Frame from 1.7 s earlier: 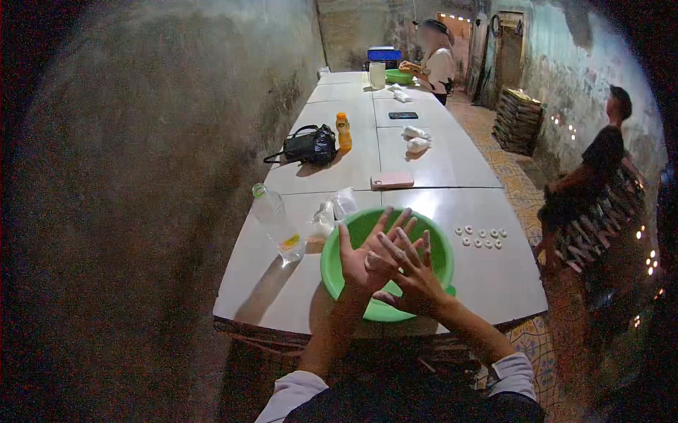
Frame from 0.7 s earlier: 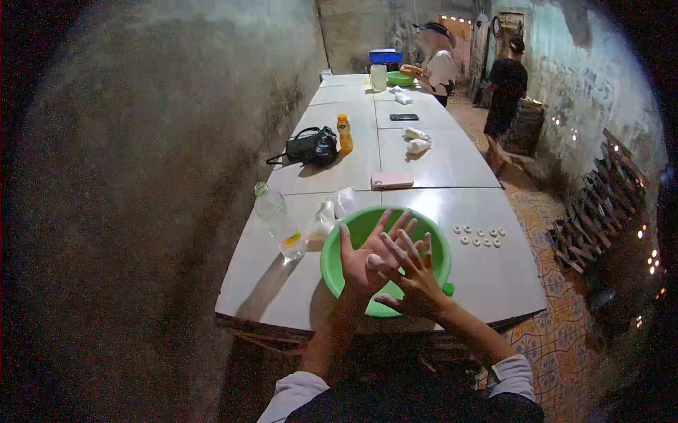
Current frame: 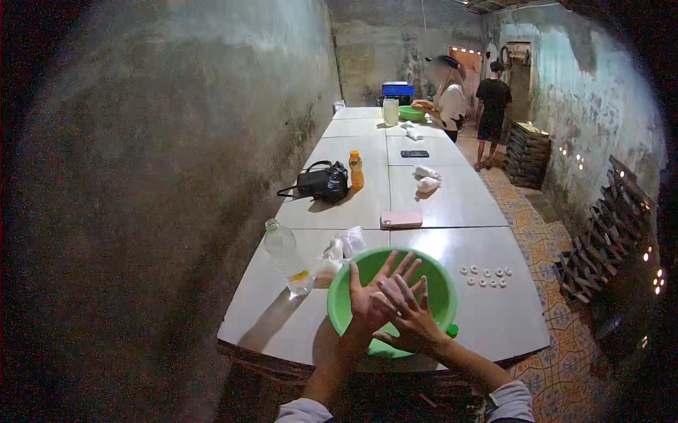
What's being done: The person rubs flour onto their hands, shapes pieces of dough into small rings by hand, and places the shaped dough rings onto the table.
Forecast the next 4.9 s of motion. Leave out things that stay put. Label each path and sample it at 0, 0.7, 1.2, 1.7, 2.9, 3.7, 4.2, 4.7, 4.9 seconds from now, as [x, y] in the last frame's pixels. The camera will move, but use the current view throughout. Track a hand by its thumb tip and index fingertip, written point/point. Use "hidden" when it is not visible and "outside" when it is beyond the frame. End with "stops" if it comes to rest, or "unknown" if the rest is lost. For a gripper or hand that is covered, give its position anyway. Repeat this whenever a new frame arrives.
small white dough ring: [376, 300] [379, 294] [383, 295] [384, 296] hidden [389, 293] [386, 291] stops
left hand: [349, 259]/[400, 248] [350, 253]/[399, 240] [353, 256]/[404, 244] [358, 257]/[409, 248] [365, 246]/[413, 239] [359, 252]/[404, 245] [357, 250]/[407, 242] [347, 248]/[404, 238] [347, 250]/[403, 238]
right hand: [372, 334]/[372, 296] [376, 325]/[378, 285] [382, 323]/[386, 282] [380, 329]/[382, 289] [400, 296]/[394, 280] [392, 308]/[394, 294] [396, 306]/[396, 289] [393, 307]/[393, 291] [390, 311]/[392, 296]

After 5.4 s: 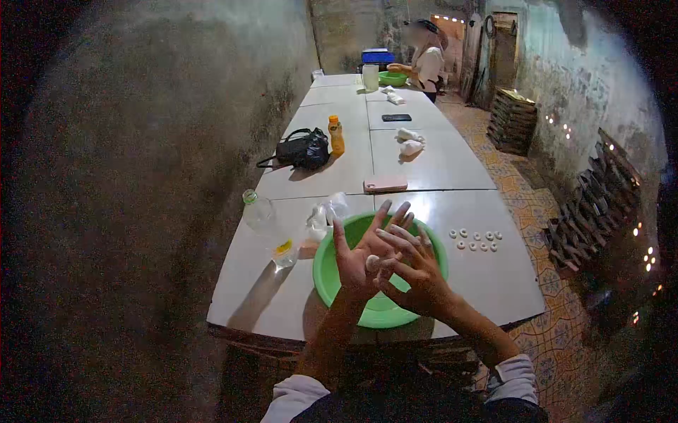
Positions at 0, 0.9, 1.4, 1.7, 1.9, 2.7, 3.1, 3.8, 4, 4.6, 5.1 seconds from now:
left hand: [332, 216]/[391, 199] [327, 227]/[381, 207] [326, 227]/[382, 210] unknown
right hand: [379, 280]/[378, 261] [372, 280]/[371, 269] [379, 278]/[377, 264] [375, 277]/[371, 270] [375, 283]/[370, 267] [374, 281]/[368, 269] [375, 282]/[369, 265] [374, 283]/[366, 266] [376, 283]/[370, 269] [378, 280]/[370, 265] [384, 267]/[384, 259]

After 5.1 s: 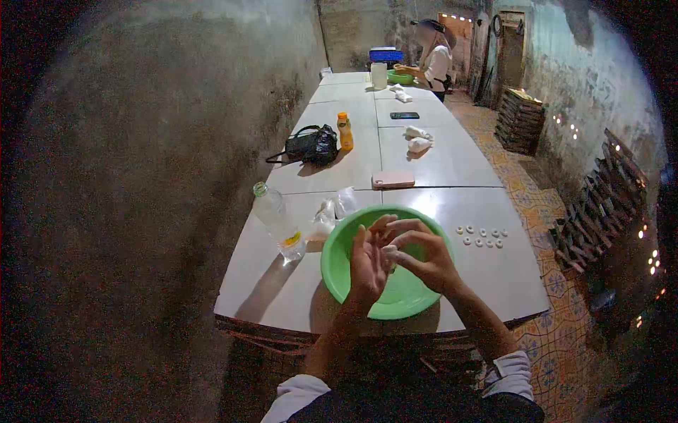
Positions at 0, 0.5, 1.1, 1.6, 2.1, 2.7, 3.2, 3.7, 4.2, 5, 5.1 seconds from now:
small white dough ring: [389, 251] [393, 244] [381, 242] [360, 244] [360, 244] [426, 250] [488, 266] [504, 282] [509, 278] [499, 278] [502, 278]
left hand: [355, 225]/[385, 214] [387, 247]/[378, 228] [375, 244]/[367, 230] [354, 246]/[347, 230] [357, 248]/[346, 230] [420, 255]/[406, 234] [484, 265]/[472, 251] [502, 281]/[487, 265] stops
right hand: [391, 256]/[391, 248] [400, 243]/[394, 242] [389, 245]/[385, 229] [366, 242]/[369, 234] [368, 240]/[372, 229] [432, 243]/[427, 233] [492, 265]/[490, 248] [515, 277]/[508, 276] [515, 281]/[512, 272] [509, 274]/[505, 270] [509, 274]/[503, 270]

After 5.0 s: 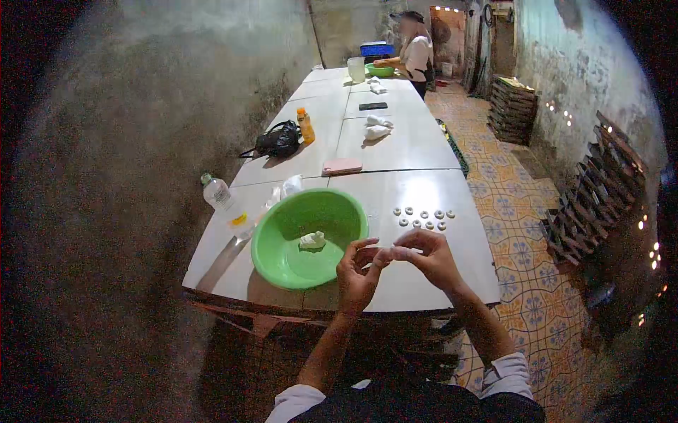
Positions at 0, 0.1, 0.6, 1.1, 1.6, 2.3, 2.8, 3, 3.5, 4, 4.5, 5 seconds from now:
small white dough ring: [388, 253] [391, 252] [391, 253] [392, 253] [401, 249] [395, 224] stops
left hand: [386, 251]/[374, 237] [387, 252]/[374, 237] [386, 252]/[373, 237] [387, 254]/[377, 240] [399, 251]/[398, 245] [392, 232]/[388, 224] [385, 227]/[383, 216] stops
right hand: [396, 248]/[397, 244] [396, 248]/[396, 244] [397, 254]/[392, 246] [399, 252]/[394, 243] [406, 248]/[406, 236] [398, 222]/[399, 219] [396, 220]/[392, 215] [398, 218]/[394, 216] [399, 216]/[395, 213] [399, 217]/[397, 215] [394, 218]/[395, 215] [401, 221]/[396, 216]

